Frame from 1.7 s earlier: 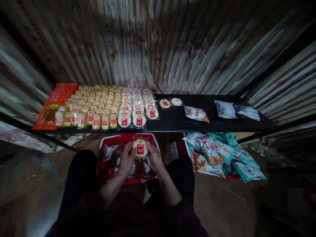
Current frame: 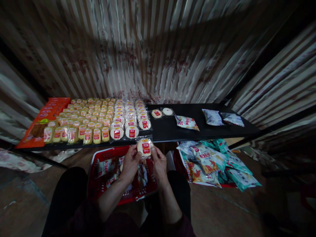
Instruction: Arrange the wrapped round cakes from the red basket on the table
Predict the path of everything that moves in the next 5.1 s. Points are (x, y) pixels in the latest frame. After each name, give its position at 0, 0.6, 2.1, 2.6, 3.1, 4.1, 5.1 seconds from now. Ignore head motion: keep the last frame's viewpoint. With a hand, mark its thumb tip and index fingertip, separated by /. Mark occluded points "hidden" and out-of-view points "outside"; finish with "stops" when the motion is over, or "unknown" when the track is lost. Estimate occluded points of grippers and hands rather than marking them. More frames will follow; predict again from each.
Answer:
wrapped round white cake with red label: (146, 147) (147, 144) (152, 128) (150, 126) (147, 126) stops
left hand: (143, 151)/(141, 145) (144, 148)/(141, 143) (150, 141)/(148, 130) (151, 140)/(151, 129) unknown
right hand: (152, 148)/(149, 144) (153, 148)/(152, 142) (157, 131)/(157, 127) (154, 128)/(154, 125) (152, 128)/(151, 126) (152, 130)/(153, 126) (152, 135)/(149, 137)

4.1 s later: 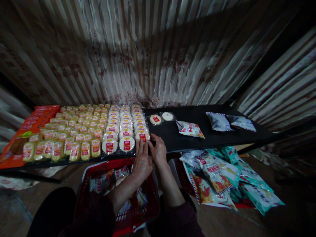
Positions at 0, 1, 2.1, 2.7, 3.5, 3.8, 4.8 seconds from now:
wrapped round white cake with red label: hidden hidden (120, 183) (121, 182) (122, 183) (122, 182) (117, 176)
left hand: (147, 159)/(147, 143) (146, 168)/(150, 154) (114, 192)/(117, 183) (117, 189)/(120, 182) (116, 187)/(119, 185) (116, 187)/(118, 185) (112, 180)/(112, 180)
right hand: (149, 141)/(151, 135) (149, 148)/(147, 150) (128, 184)/(127, 178) (127, 184)/(125, 177) (126, 202)/(124, 201) (124, 204)/(123, 201) (132, 173)/(130, 168)

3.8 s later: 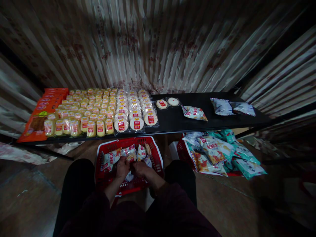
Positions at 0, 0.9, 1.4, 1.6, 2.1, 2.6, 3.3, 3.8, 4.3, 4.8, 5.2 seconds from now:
wrapped round white cake with red label: (131, 158) (128, 152) (136, 154) (138, 156) (142, 153) (144, 150) (143, 147) (133, 151) (130, 155) (138, 156) (138, 154)
left hand: (126, 161)/(128, 160) (124, 154)/(124, 154) (132, 156)/(131, 156) (134, 156)/(133, 157) (138, 151)/(136, 154) (139, 148)/(135, 147) (138, 151)/(137, 150) (126, 146)/(132, 144) (124, 149)/(130, 149) (134, 153)/(134, 151) (137, 156)/(132, 147)
right hand: (134, 173)/(133, 172) (140, 150)/(138, 147) (143, 146)/(142, 145) unknown

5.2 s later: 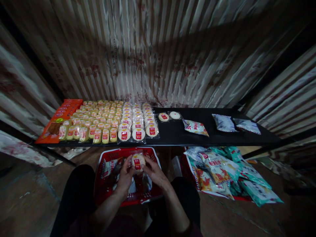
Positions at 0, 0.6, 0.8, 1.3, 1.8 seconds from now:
wrapped round white cake with red label: (138, 163) (143, 158) (145, 156) (151, 148) (155, 134)
left hand: (136, 165)/(132, 156) (140, 162)/(136, 152) (142, 160)/(138, 151) (148, 152)/(146, 142) (152, 139)/(153, 128)
right hand: (141, 165)/(138, 157) (148, 159)/(145, 153) (151, 157)/(147, 152) (157, 149)/(155, 146) (160, 133)/(159, 133)

